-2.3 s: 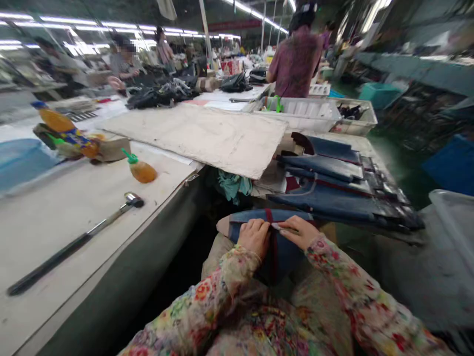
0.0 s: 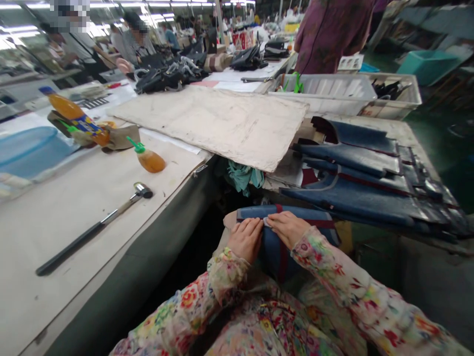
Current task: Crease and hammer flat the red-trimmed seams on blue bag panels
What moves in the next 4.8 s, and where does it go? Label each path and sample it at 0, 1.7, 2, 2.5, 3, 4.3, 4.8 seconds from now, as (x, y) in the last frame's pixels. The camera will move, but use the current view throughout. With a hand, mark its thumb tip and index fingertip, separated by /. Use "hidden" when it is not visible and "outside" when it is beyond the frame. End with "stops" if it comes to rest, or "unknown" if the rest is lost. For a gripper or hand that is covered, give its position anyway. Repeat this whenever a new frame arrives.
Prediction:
black-handled metal hammer: (101, 223) (120, 217) (222, 249) (254, 243) (256, 239) (267, 244) (173, 219)
small gray creasing tool: (269, 222) (309, 236) (312, 239) (313, 239) (317, 242) (321, 249) (318, 247)
blue bag panel with red trim: (280, 237) (288, 238) stops
left hand: (261, 234)/(264, 222) (122, 230)/(111, 240) (218, 257)/(215, 267) (248, 256)/(250, 251) (252, 252)/(255, 245) (259, 252)/(258, 253) (172, 229)/(170, 228)
right hand: (274, 228)/(265, 223) (317, 247)/(308, 233) (320, 250)/(313, 237) (321, 251)/(314, 238) (323, 256)/(316, 241) (327, 263)/(320, 248) (319, 258)/(322, 239)

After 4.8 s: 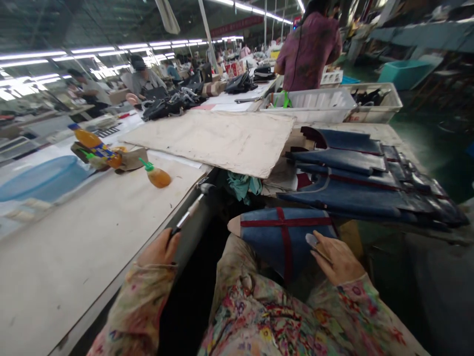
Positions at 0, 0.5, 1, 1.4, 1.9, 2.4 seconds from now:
black-handled metal hammer: (181, 223) (124, 235) stops
small gray creasing tool: (313, 241) (287, 234) (276, 234) (278, 239) (283, 237) (298, 232)
left hand: (179, 234)/(177, 235) (119, 243)/(110, 240) unknown
right hand: (316, 252)/(315, 233) (295, 240)/(286, 226) (278, 239)/(279, 227) (280, 243)/(279, 225) (291, 241)/(283, 228) (306, 236)/(301, 224)

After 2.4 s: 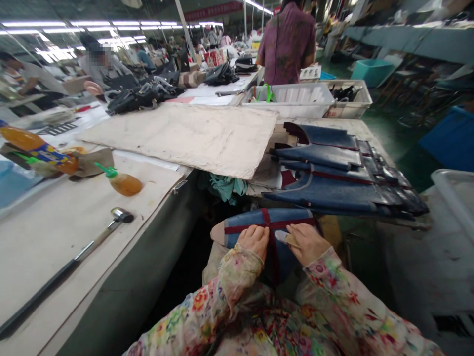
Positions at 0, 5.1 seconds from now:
small gray creasing tool: (283, 236) (290, 150)
tapered wooden form: (218, 233) (239, 270)
left hand: (266, 241)/(270, 230) (172, 227)/(174, 215)
right hand: (291, 241)/(286, 228) (269, 173)/(293, 166)

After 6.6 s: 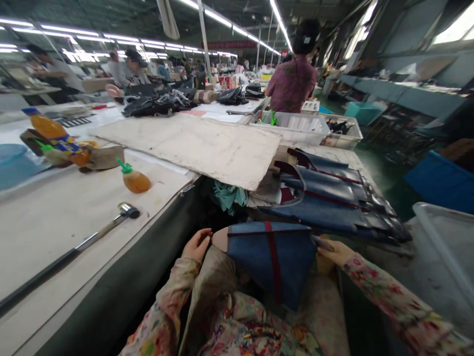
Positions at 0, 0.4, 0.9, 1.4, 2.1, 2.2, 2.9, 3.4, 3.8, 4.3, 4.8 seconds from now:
small gray creasing tool: (322, 243) (323, 264) (320, 269) (324, 236) (329, 232) (322, 239) (290, 242) (278, 243) stops
blue bag panel with red trim: (272, 253) (276, 247) (270, 243) (269, 243) (269, 244) (268, 242) (272, 242) (271, 246) stops
left hand: (212, 236)/(212, 230) (269, 244)/(277, 237) (293, 255)/(301, 245) (302, 251)/(305, 241) (313, 255)/(314, 244) (310, 255)/(311, 241) (281, 250)/(285, 240) (267, 261)/(270, 245) (260, 254)/(263, 240) (258, 251)/(260, 239) (257, 243)/(254, 244)
right hand: (319, 247)/(315, 247) (320, 267)/(316, 255) (316, 273)/(313, 257) (317, 235)/(313, 240) (331, 234)/(319, 233) (326, 245)/(322, 236) (295, 253)/(288, 240) (284, 251)/(278, 240) (284, 247)/(277, 242) stops

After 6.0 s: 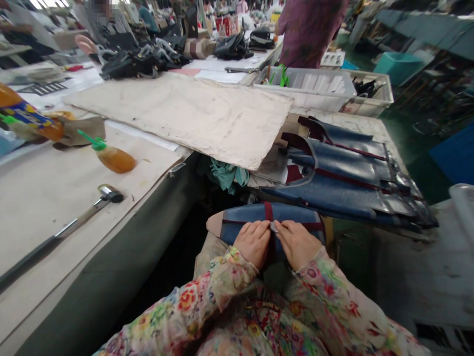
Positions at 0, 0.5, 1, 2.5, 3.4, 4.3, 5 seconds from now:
black-handled metal hammer: (56, 238) (56, 238) (56, 238) (53, 240) (224, 249) hidden (262, 244)
small gray creasing tool: (275, 226) (294, 233) (260, 228) (283, 238) (291, 242) (299, 242) (302, 244)
blue bag panel with red trim: (271, 227) (271, 234) (268, 236) (271, 242) (272, 241) (275, 240) (275, 238)
left hand: (267, 239)/(272, 231) (261, 241)/(267, 230) (250, 242)/(256, 228) (67, 243)/(52, 237) (221, 266)/(223, 262) unknown
right hand: (279, 235)/(273, 224) (299, 242)/(290, 231) (268, 235)/(257, 227) (291, 250)/(281, 238) (298, 254)/(290, 240) (305, 254)/(295, 240) (309, 256)/(299, 242)

